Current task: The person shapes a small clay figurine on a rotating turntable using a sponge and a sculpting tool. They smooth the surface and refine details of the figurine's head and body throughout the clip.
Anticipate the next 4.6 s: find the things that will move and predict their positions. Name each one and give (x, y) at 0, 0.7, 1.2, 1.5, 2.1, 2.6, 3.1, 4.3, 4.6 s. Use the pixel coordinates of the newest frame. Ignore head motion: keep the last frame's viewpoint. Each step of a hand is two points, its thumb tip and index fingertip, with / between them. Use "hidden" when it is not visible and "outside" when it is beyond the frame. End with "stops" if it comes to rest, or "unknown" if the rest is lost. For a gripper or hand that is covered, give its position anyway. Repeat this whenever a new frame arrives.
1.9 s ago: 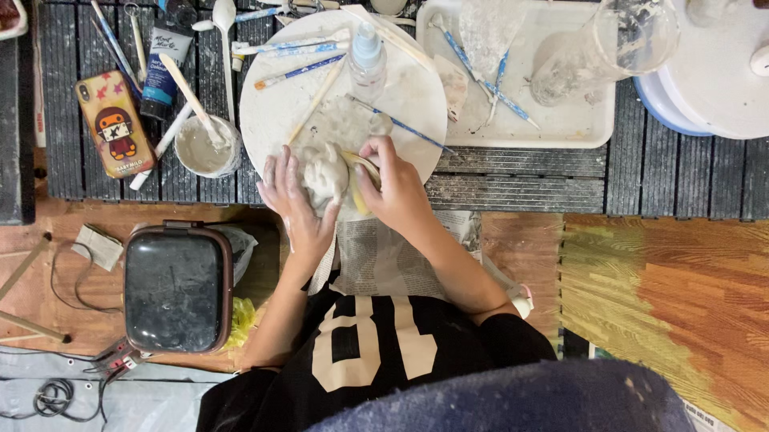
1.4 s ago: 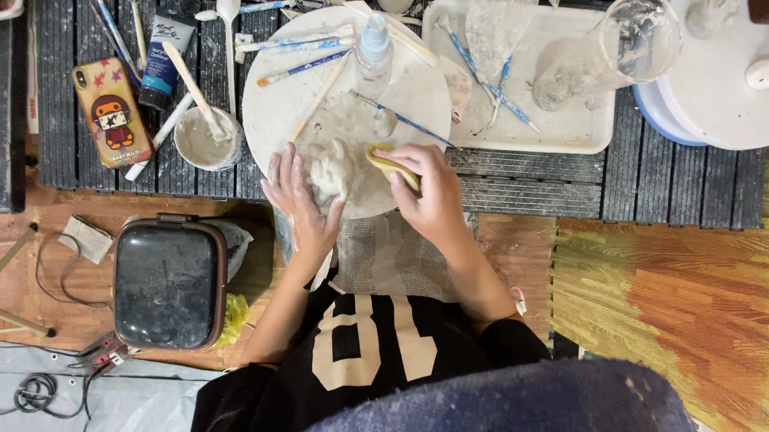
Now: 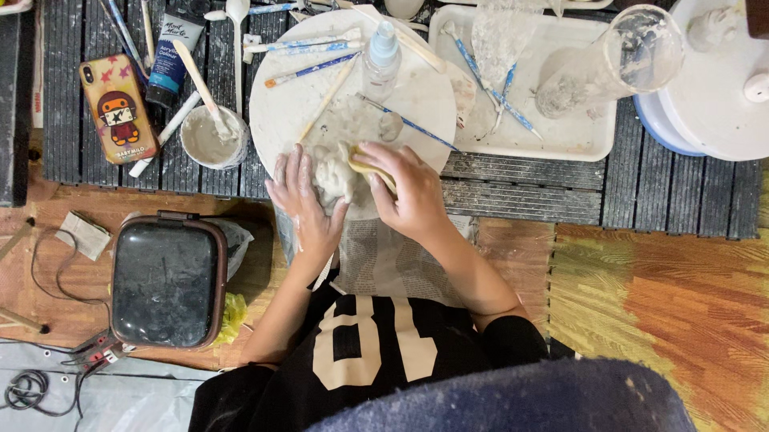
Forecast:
round yellow sponge: (370, 168) (359, 209) (361, 202) (392, 177) (352, 177) stops
clear spray bottle with blue cap: (381, 61) (381, 61) (381, 61) (381, 61) (386, 60) (451, 136) (385, 146) (388, 194) (355, 191)
small gray clay figurine: (333, 174) (331, 173) (329, 173) (330, 176) (333, 177) (295, 144) stops
left hand: (350, 198)/(305, 156) (347, 195)/(304, 157) (349, 194)/(302, 158) (352, 196)/(304, 157) (357, 200)/(302, 159) (342, 199)/(271, 146) (309, 191)/(246, 155) (315, 175)/(257, 141) (317, 180)/(264, 146)
right hand: (370, 170)/(368, 143) (366, 228)/(350, 221) (356, 229)/(347, 223) (393, 184)/(390, 168) (364, 84)/(400, 1) (424, 128)/(512, 72) (368, 166)/(368, 107) (363, 209)/(357, 137) (345, 205)/(342, 158)

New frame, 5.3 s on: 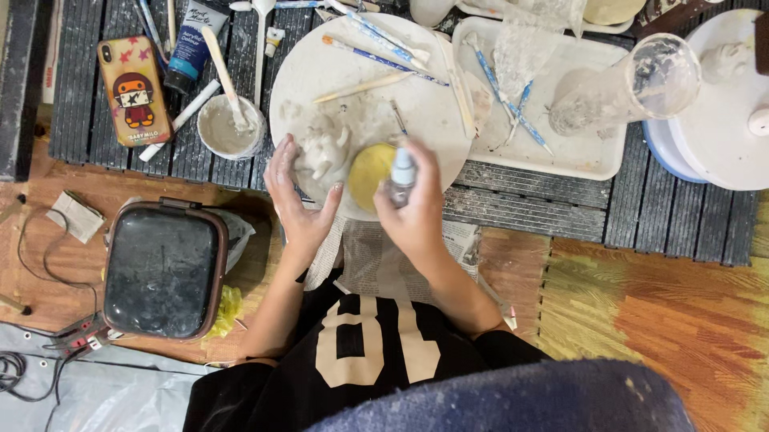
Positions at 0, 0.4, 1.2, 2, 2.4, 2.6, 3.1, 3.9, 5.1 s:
clear spray bottle with blue cap: (401, 180) (500, 124) (473, 143) stops
thin blue paintbrush: (400, 122) (400, 122) (400, 122) (609, 78) outside (548, 126) (396, 193) (398, 186) (399, 181)
left hand: (339, 183)/(291, 144) (343, 182)/(291, 142) (341, 180)/(290, 142) (341, 181)/(288, 144) (335, 183)/(286, 146) (320, 178)/(289, 150) (308, 170)/(304, 162) (308, 167)/(303, 159) (326, 183)/(280, 141)
right hand: (382, 181)/(412, 139) (456, 118)/(534, 93) (437, 213)/(421, 201) (603, 87)/(597, 56) outside (543, 134)/(543, 142) (402, 197)/(404, 190) (403, 188)/(405, 182) (399, 178)/(395, 171)

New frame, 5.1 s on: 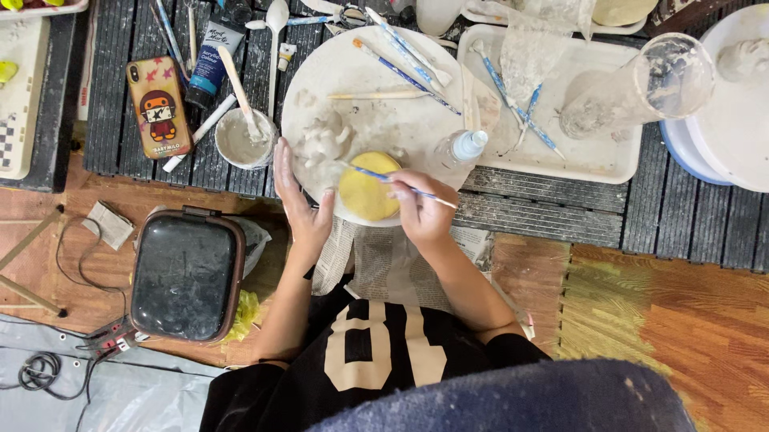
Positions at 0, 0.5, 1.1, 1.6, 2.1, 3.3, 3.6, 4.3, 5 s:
thin blue paintbrush: (398, 184) (401, 180) (403, 181) (412, 176) (415, 168) (407, 191) (385, 203) (399, 190) (407, 172)
right hand: (401, 181)/(396, 174) (403, 177)/(402, 172) (402, 175)/(400, 168) (416, 175)/(415, 170) (417, 168)/(416, 161) (411, 184)/(402, 179) (384, 197)/(379, 199) (400, 183)/(395, 180) (412, 170)/(404, 164)

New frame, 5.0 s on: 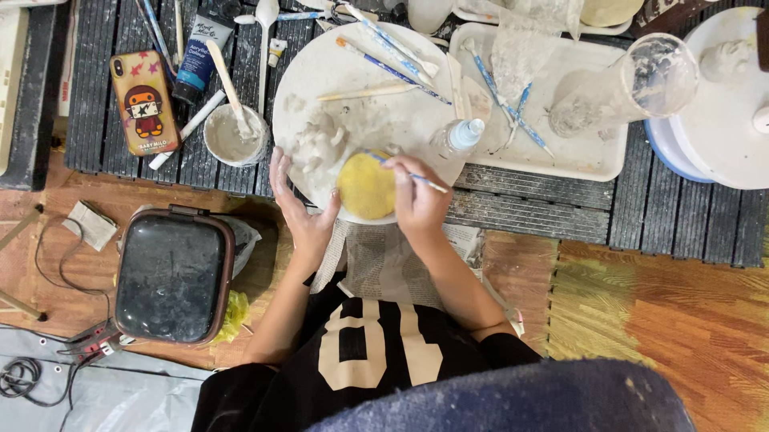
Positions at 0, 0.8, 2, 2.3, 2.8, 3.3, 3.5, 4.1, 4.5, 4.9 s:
thin blue paintbrush: (400, 170) (407, 178) (412, 175) (388, 191) (404, 167) (420, 173) (417, 182) (381, 212) (399, 208) (401, 206)
right hand: (405, 168)/(397, 162) (415, 179)/(407, 171) (420, 174)/(412, 166) (393, 191)/(389, 184) (422, 167)/(410, 165) (431, 176)/(423, 168) (433, 186)/(428, 180) (366, 217)/(384, 205) (397, 207)/(401, 202) (393, 207)/(400, 199)

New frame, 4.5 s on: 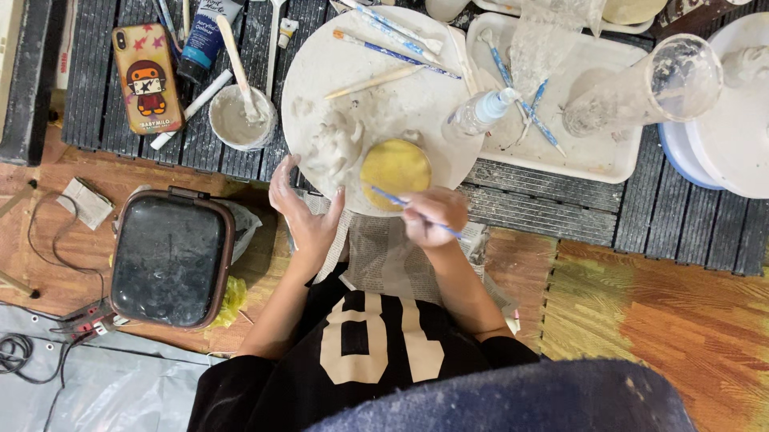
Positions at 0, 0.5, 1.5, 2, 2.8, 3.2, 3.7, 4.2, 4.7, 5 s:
thin blue paintbrush: (408, 206) (411, 204) (422, 204) (473, 186) (440, 245) (464, 243) (499, 253) (503, 228) (490, 215) (493, 215)
left hand: (340, 191)/(286, 160) (339, 191)/(287, 160) (341, 194)/(291, 164) (332, 203)/(307, 175) (336, 199)/(320, 177) (339, 200)/(322, 178) (332, 189)/(318, 165) (351, 205)/(349, 186) (359, 210)/(354, 190) (362, 210)/(357, 188)
right hand: (406, 206)/(410, 201) (402, 206)/(410, 197) (419, 199)/(419, 198) (482, 192)/(476, 179) (419, 241)/(436, 236) (447, 236)/(457, 234) (494, 243)/(497, 236) (499, 230)/(511, 226) (489, 215)/(497, 209) (491, 219)/(499, 212)

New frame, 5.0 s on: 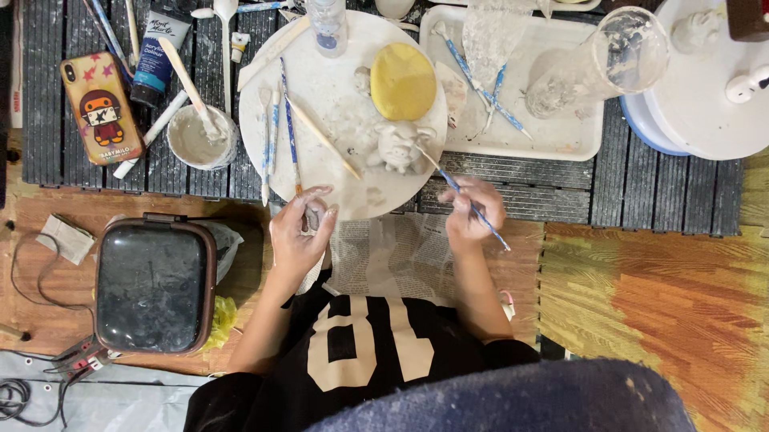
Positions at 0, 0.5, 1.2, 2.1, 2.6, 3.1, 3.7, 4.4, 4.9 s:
thin blue paintbrush: (463, 197) (486, 190) (506, 158) (502, 118) (498, 126) (513, 135) (496, 163) (494, 164) (505, 172)
right hand: (461, 201)/(469, 193) (488, 186)/(493, 181) (491, 146)/(493, 145) (487, 106)/(481, 114) (480, 121)/(474, 125) (504, 127)/(494, 131) (484, 156)/(486, 156) (481, 161)/(478, 159) (499, 170)/(497, 162)

